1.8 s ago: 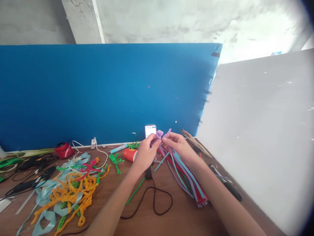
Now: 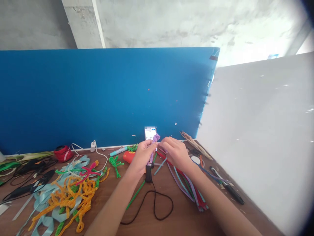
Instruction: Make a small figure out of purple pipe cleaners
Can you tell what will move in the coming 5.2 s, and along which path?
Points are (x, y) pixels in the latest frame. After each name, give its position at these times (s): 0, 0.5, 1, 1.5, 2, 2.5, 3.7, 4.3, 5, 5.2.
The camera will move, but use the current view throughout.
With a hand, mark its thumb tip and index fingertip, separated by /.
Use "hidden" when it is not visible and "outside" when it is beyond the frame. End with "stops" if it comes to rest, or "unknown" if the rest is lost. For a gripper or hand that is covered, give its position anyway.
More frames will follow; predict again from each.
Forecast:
purple pipe cleaner figure: (156, 143) (150, 136) (159, 140) (156, 142) (157, 141) (157, 143) (160, 141) (162, 140) (162, 141) (163, 142)
left hand: (159, 142)/(156, 148) (154, 135)/(154, 141) (160, 140)/(158, 146) (160, 140)/(156, 147) (159, 140)/(154, 148) (160, 141)/(157, 148) (165, 147)/(164, 145) (159, 143)/(160, 149) (158, 142)/(158, 142) (160, 143)/(161, 143)
right hand: (163, 145)/(159, 148) (166, 140)/(163, 142) (162, 142)/(163, 142) (163, 144)/(161, 145) (164, 138)/(162, 146) (162, 146)/(160, 147) (164, 142)/(164, 140) (163, 142)/(162, 140) (162, 144)/(162, 144) (162, 144)/(162, 145)

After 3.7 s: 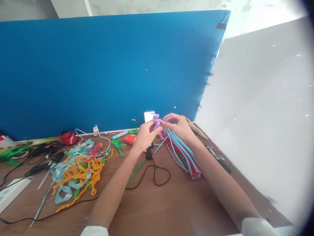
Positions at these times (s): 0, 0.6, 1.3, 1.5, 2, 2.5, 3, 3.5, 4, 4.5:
purple pipe cleaner figure: (158, 122) (159, 121) (160, 122) (161, 123) (161, 124) (162, 123) (161, 124) (161, 126) (161, 128) (161, 120)
left hand: (163, 128)/(162, 126) (157, 124)/(158, 129) (156, 123)/(156, 123) (158, 124)/(159, 124) (156, 128)/(159, 127) (155, 127)/(156, 124) (155, 126)/(156, 125) (156, 122)/(152, 131) (158, 122)/(157, 127) (157, 124)/(156, 123)
right hand: (161, 122)/(162, 121) (160, 122)/(160, 121) (159, 124)/(160, 125) (160, 124)/(160, 125) (160, 124)/(162, 129) (162, 122)/(164, 125) (160, 122)/(162, 128) (159, 128)/(159, 128) (163, 125)/(158, 126) (162, 124)/(162, 123)

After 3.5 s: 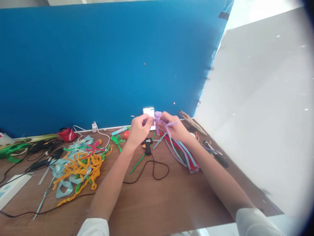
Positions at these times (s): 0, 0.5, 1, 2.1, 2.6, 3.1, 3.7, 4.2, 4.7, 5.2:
purple pipe cleaner figure: (159, 121) (160, 124) (159, 116) (161, 122) (160, 119) (152, 127) (162, 115) (159, 125) (158, 116) (161, 112)
left hand: (154, 118)/(151, 126) (157, 118)/(155, 123) (155, 120)/(155, 119) (158, 121)/(157, 126) (156, 123)/(154, 126) (153, 117)/(148, 125) (158, 119)/(158, 119) (160, 122)/(154, 128) (158, 118)/(158, 120) (157, 118)/(157, 117)
right hand: (157, 124)/(157, 123) (162, 120)/(156, 122) (160, 119)/(160, 119) (157, 124)/(159, 125) (158, 120)/(160, 126) (157, 124)/(153, 125) (161, 115)/(161, 123) (160, 123)/(154, 122) (161, 118)/(159, 117) (163, 114)/(164, 117)

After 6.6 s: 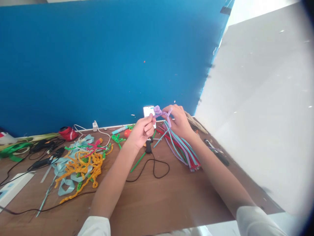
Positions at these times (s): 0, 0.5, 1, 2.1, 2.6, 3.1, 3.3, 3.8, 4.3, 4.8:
purple pipe cleaner figure: (161, 113) (158, 113) (155, 117) (154, 114) (158, 119) (155, 116) (158, 117) (159, 118) (155, 123) (158, 118)
left hand: (155, 113)/(155, 122) (159, 117)/(157, 116) (148, 117)/(152, 117) (154, 115)/(154, 114) (154, 118)/(158, 117) (157, 118)/(157, 121) (158, 118)/(159, 120) (159, 119)/(159, 122) (160, 119)/(157, 127) (156, 119)/(159, 120)
right hand: (164, 115)/(162, 116) (160, 115)/(162, 117) (154, 119)/(158, 123) (162, 111)/(160, 119) (158, 118)/(159, 124) (158, 120)/(160, 125) (160, 121)/(162, 127) (159, 120)/(161, 127) (157, 126)/(163, 131) (159, 121)/(158, 127)

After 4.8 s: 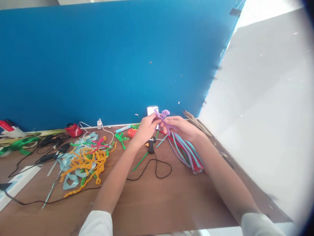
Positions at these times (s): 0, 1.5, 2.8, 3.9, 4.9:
purple pipe cleaner figure: (163, 118) (162, 119) (157, 126) (158, 113) (162, 116)
left hand: (160, 120)/(163, 120) (161, 120)/(161, 120) (160, 124)/(157, 129) (160, 115)/(160, 115) (163, 118)/(159, 125)
right hand: (164, 121)/(162, 127) (165, 122)/(160, 130) (158, 128)/(162, 132) (163, 121)/(162, 126) (173, 110)/(175, 112)

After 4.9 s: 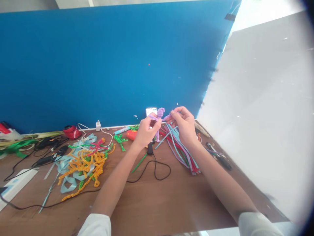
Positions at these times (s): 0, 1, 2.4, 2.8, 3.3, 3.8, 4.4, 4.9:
purple pipe cleaner figure: (160, 117) (156, 117) (153, 122) (153, 117) (153, 119) stops
left hand: (161, 119)/(158, 126) (159, 119)/(157, 128) (161, 124)/(153, 134) (160, 120)/(157, 130) (160, 120)/(155, 130) (160, 124)/(155, 131) (161, 122)/(155, 128) (159, 121)/(158, 126)
right hand: (171, 112)/(173, 113) (163, 117)/(164, 115) (162, 122)/(159, 123) (163, 122)/(160, 123) (161, 119)/(160, 122) (163, 119)/(163, 123) (158, 126)/(163, 128) (164, 125)/(165, 129)

